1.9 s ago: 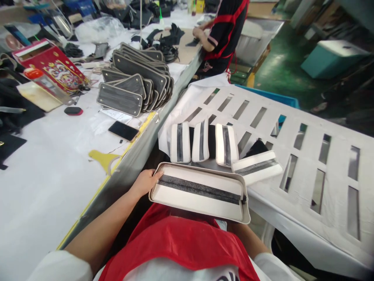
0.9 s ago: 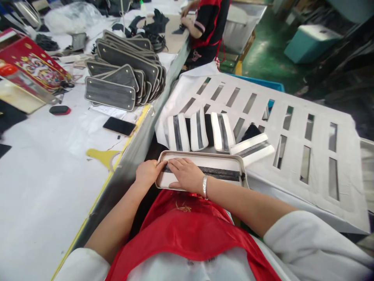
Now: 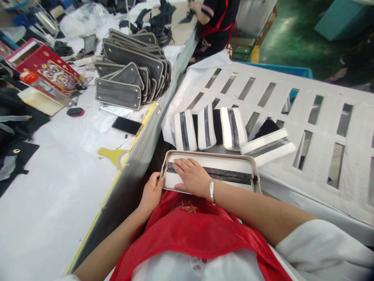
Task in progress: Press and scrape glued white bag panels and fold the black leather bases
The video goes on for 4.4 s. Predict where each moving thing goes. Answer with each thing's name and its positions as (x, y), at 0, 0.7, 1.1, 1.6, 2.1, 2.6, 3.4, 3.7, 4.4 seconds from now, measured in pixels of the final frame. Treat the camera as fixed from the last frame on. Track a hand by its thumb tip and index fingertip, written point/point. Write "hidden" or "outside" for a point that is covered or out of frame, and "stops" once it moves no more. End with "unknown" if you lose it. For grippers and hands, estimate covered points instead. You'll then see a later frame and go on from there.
left hand: (164, 178)/(164, 177) (167, 179)/(169, 173) (167, 169)/(166, 172) (165, 167)/(163, 175) (164, 163)/(165, 171) (167, 164)/(165, 170) (164, 164)/(164, 172) (168, 165)/(163, 169) (170, 169)/(162, 172)
right hand: (175, 187)/(172, 166) (175, 187)/(172, 166) (175, 186)/(173, 165) (175, 186)/(174, 165) (176, 186)/(174, 165) (175, 186)/(173, 165) (176, 186)/(173, 165) (176, 186)/(173, 165) (183, 181)/(179, 169)

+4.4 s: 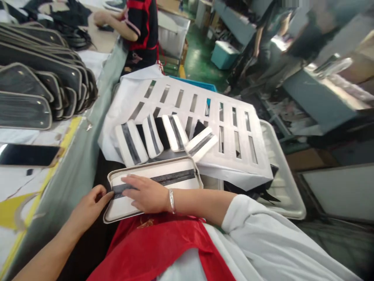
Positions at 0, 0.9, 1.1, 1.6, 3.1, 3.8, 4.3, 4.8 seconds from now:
left hand: (114, 192)/(104, 200) (192, 184)/(194, 170) (192, 187)/(193, 169) (191, 187)/(194, 168) (193, 188)/(194, 160) (147, 171)/(153, 159) (149, 166)/(155, 165) (148, 174)/(156, 167)
right hand: (131, 200)/(124, 188) (200, 172)/(202, 177) (199, 173)/(202, 179) (197, 173)/(201, 180) (193, 173)/(199, 173) (189, 169)/(190, 161) (163, 162)/(160, 163) (168, 166)/(162, 165)

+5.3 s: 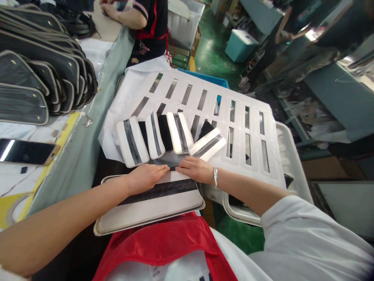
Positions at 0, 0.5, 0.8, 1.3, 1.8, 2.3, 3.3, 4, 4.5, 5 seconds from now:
left hand: (158, 175)/(169, 169) (131, 175)/(142, 168) (119, 177)/(128, 170) (113, 184)/(126, 176) (112, 189)/(126, 179) (137, 193)/(149, 183) (148, 231)/(151, 221) (146, 224)/(148, 224) (146, 223)/(146, 225) (148, 218)/(148, 219)
right hand: (181, 172)/(176, 170) (169, 173)/(165, 170) (138, 175)/(137, 174) (138, 179)/(134, 176) (159, 182)/(152, 174) (174, 209)/(168, 204) (169, 226)/(167, 217) (160, 218)/(163, 218) (160, 217)/(163, 218) (161, 212)/(164, 215)

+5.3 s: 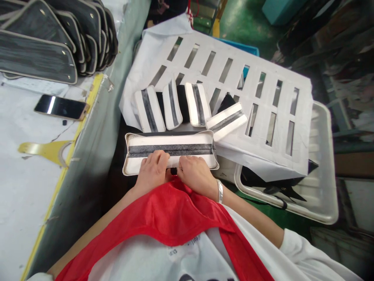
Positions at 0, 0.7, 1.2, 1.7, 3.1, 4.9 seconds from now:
long white bag base panel with dark stripe and black leather edge: (171, 151) (169, 153) (169, 152) (167, 151) (168, 151) (177, 161)
yellow plastic scraper: (46, 151) (46, 151) (46, 151) (46, 151) (46, 151) (196, 192)
left hand: (168, 168)/(170, 163) (173, 177)/(179, 178) (182, 175)/(191, 172) (194, 176)/(197, 169) (139, 169)/(139, 171) (167, 215)/(206, 222)
right hand: (181, 166)/(182, 167) (202, 170)/(202, 173) (202, 168)/(203, 172) (203, 167)/(215, 150) (152, 185)/(145, 170) (193, 176)/(188, 183)

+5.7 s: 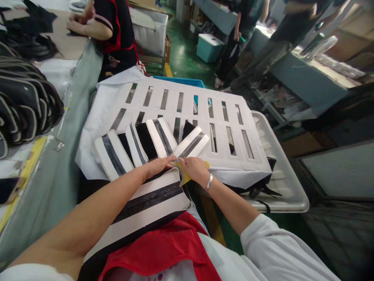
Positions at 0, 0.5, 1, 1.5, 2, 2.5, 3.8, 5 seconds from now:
long white bag base panel with dark stripe and black leather edge: (140, 205) (137, 207) (137, 207) (137, 209) (136, 206) (142, 203) (131, 210) (130, 214)
yellow plastic scraper: (187, 171) (187, 169) (187, 171) (188, 175) (184, 170) (186, 167) (200, 208) hidden
left hand: (176, 154)/(179, 162) (173, 160)/(173, 167) (172, 171)/(174, 172) (173, 171)/(172, 178) (169, 173)/(169, 176) (172, 172)/(169, 177) (179, 205)/(176, 178) (183, 215)/(186, 192)
right hand: (179, 159)/(185, 167) (172, 159)/(179, 164) (171, 162)/(178, 167) (172, 165)/(178, 171) (164, 167)/(173, 171) (165, 167)/(174, 170) (199, 189)/(197, 197) unknown

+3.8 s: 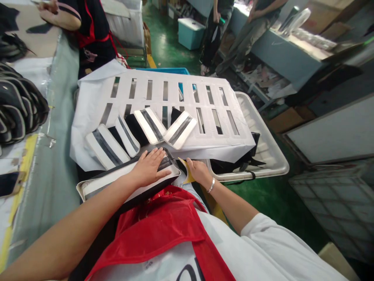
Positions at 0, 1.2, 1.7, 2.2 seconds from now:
left hand: (171, 172)/(166, 153) (175, 181)/(176, 162) (173, 179)/(177, 162) (173, 179)/(176, 161)

